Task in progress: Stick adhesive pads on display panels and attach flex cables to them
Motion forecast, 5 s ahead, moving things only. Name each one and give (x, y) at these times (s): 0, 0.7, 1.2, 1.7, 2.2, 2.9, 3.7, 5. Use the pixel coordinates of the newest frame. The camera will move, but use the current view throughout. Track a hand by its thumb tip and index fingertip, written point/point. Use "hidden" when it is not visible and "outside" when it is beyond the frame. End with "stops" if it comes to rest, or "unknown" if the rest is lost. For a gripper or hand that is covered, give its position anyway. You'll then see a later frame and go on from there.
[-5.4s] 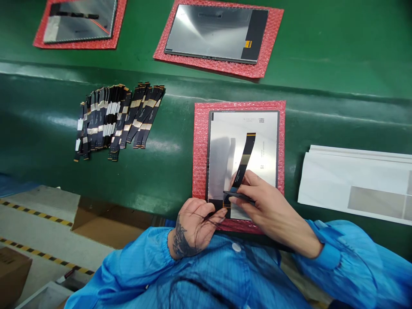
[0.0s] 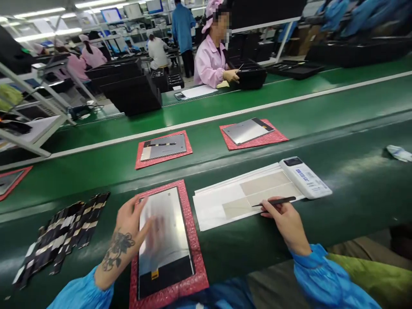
black tweezers: (275, 202) (270, 202) (268, 240) (210, 239) (209, 251) (215, 262) (217, 262) hidden
gray adhesive pad: (237, 207) (237, 207) (222, 249) (177, 249) (174, 267) stops
left hand: (153, 214)/(151, 196) (238, 221)/(250, 197) (240, 203)/(253, 193) (157, 244)/(161, 265) (159, 275)/(151, 286) (160, 274)/(155, 289) (160, 273)/(159, 286) (179, 304)/(179, 266)
right hand: (261, 200)/(266, 200) (258, 199)/(260, 202) (246, 242)/(251, 240) (194, 243)/(205, 237) (194, 254)/(205, 250) (201, 263)/(206, 260) (202, 264)/(207, 260) unknown

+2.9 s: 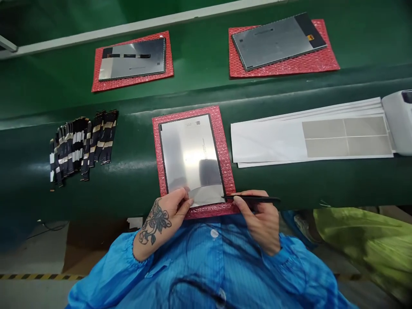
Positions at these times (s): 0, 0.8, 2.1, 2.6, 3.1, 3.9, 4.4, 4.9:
black flex cable: hidden hidden hidden hidden hidden (41, 158) (160, 177) (201, 163)
black tweezers: (251, 198) (254, 199) hidden hidden hidden (230, 195) (172, 193) (196, 178)
left hand: (189, 199)/(186, 208) (190, 198)/(189, 206) (207, 219)/(205, 194) (100, 150)/(103, 149) (90, 144)/(90, 153) (43, 151)/(68, 155) (149, 172)/(185, 172) (179, 204)/(184, 197)

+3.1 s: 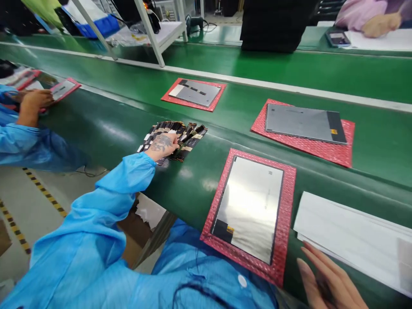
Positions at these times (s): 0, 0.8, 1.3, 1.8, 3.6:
black flex cable: hidden (167, 143) (247, 209) (264, 210) (256, 199)
black tweezers: hidden (304, 270) (257, 231) (251, 220) (242, 221)
left hand: (178, 141)/(174, 146) (174, 141)/(176, 147) (246, 202)/(271, 219) (227, 234)/(230, 229) (224, 235)/(228, 234)
right hand: (296, 267)/(295, 248) (285, 252)/(274, 243) (236, 248)/(241, 253) (239, 217)/(237, 222) (236, 219)/(234, 224)

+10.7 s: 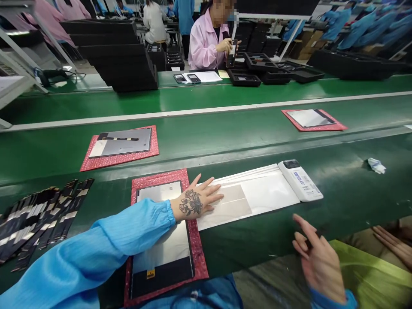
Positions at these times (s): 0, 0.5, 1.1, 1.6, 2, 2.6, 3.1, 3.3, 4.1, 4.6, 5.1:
black tweezers: (312, 239) (288, 213) (267, 190) (270, 219) (256, 231) (180, 256) (205, 254) (214, 259) (219, 267) stops
gray adhesive pad: (232, 193) (232, 193) (232, 193) (238, 205) (209, 233) (141, 268) (161, 265) (171, 269) (174, 268) stops
left hand: (214, 209)/(222, 197) (233, 204)/(236, 186) (242, 210)/(252, 184) (249, 185)/(252, 184) (221, 182)/(223, 172) (121, 261)/(130, 274) (144, 273)/(145, 257) (152, 277)/(152, 253) (155, 276)/(154, 262) (156, 275)/(155, 263) (156, 276)/(159, 264)

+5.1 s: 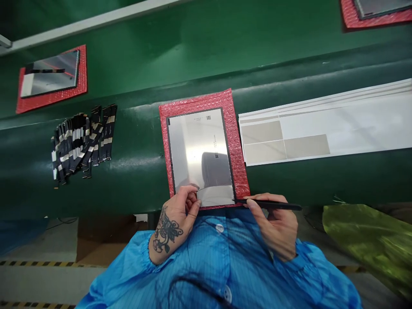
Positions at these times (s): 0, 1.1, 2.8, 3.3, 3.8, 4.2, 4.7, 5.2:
black flex cable: hidden hidden (79, 162) (163, 158) (200, 158) (207, 158) stops
black tweezers: (268, 204) (289, 224) hidden hidden (214, 172) (205, 181) (202, 185) (202, 187)
left hand: (197, 200)/(198, 192) (200, 208)/(208, 200) (85, 159)/(77, 164) (160, 169)/(163, 175) (183, 187)/(190, 182) (186, 199)/(192, 198) (187, 201)/(191, 199) (188, 204)/(195, 198)
right hand: (248, 201)/(251, 197) (266, 213)/(258, 211) unknown

